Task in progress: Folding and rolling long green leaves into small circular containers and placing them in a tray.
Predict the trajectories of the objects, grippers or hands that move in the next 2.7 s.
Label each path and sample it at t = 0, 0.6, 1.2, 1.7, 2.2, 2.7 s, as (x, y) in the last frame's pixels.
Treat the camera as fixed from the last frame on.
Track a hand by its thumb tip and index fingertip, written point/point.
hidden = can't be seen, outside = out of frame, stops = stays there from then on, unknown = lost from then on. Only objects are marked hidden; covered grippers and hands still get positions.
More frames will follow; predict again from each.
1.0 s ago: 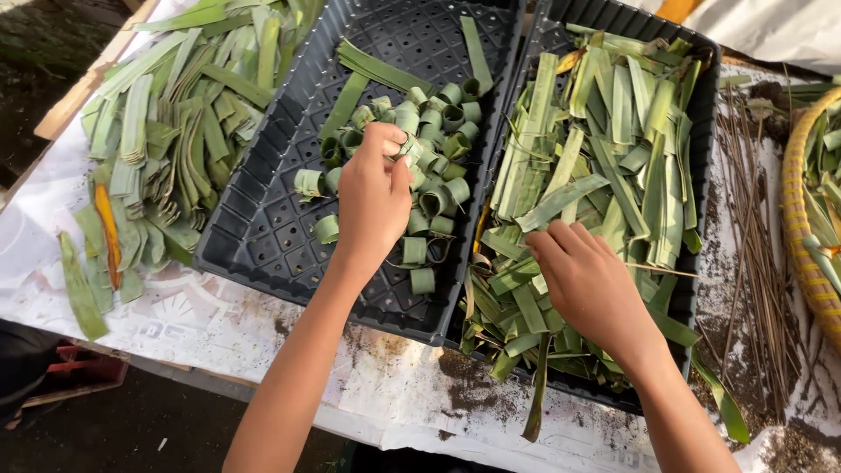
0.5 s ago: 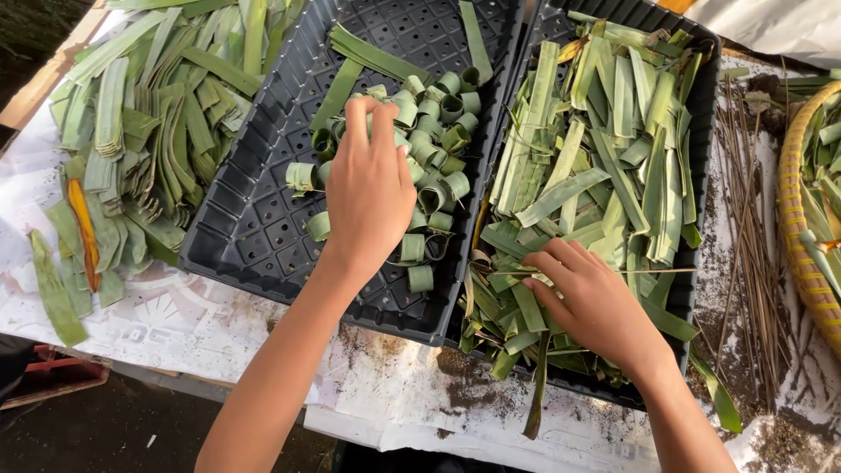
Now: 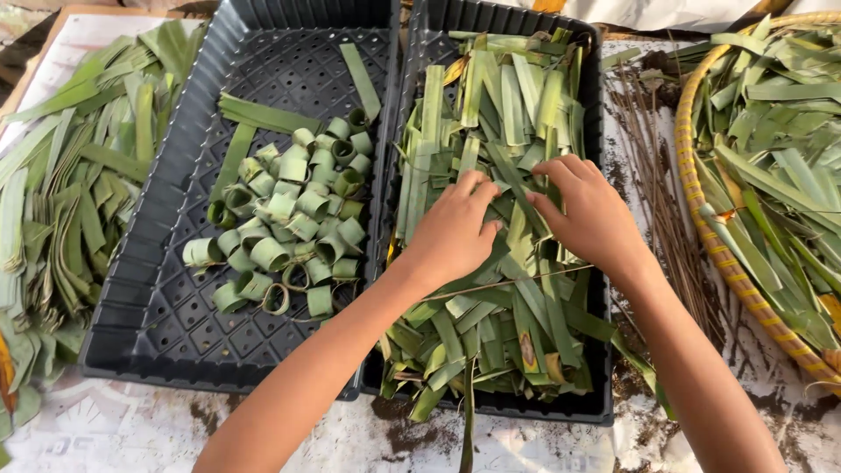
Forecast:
flat green leaf strip: (513, 110) (513, 110) (496, 103) (501, 92) (515, 110) (479, 174)
left hand: (497, 218)/(497, 200) (496, 214)/(493, 198) (493, 217)/(492, 202) (494, 215)/(493, 202) (496, 167)/(502, 172) (487, 167)/(508, 168)
right hand: (535, 195)/(535, 173) (506, 154)/(522, 140) (485, 129)/(521, 123) (493, 121)/(500, 118) (561, 120)/(546, 117) (506, 244)/(493, 246)

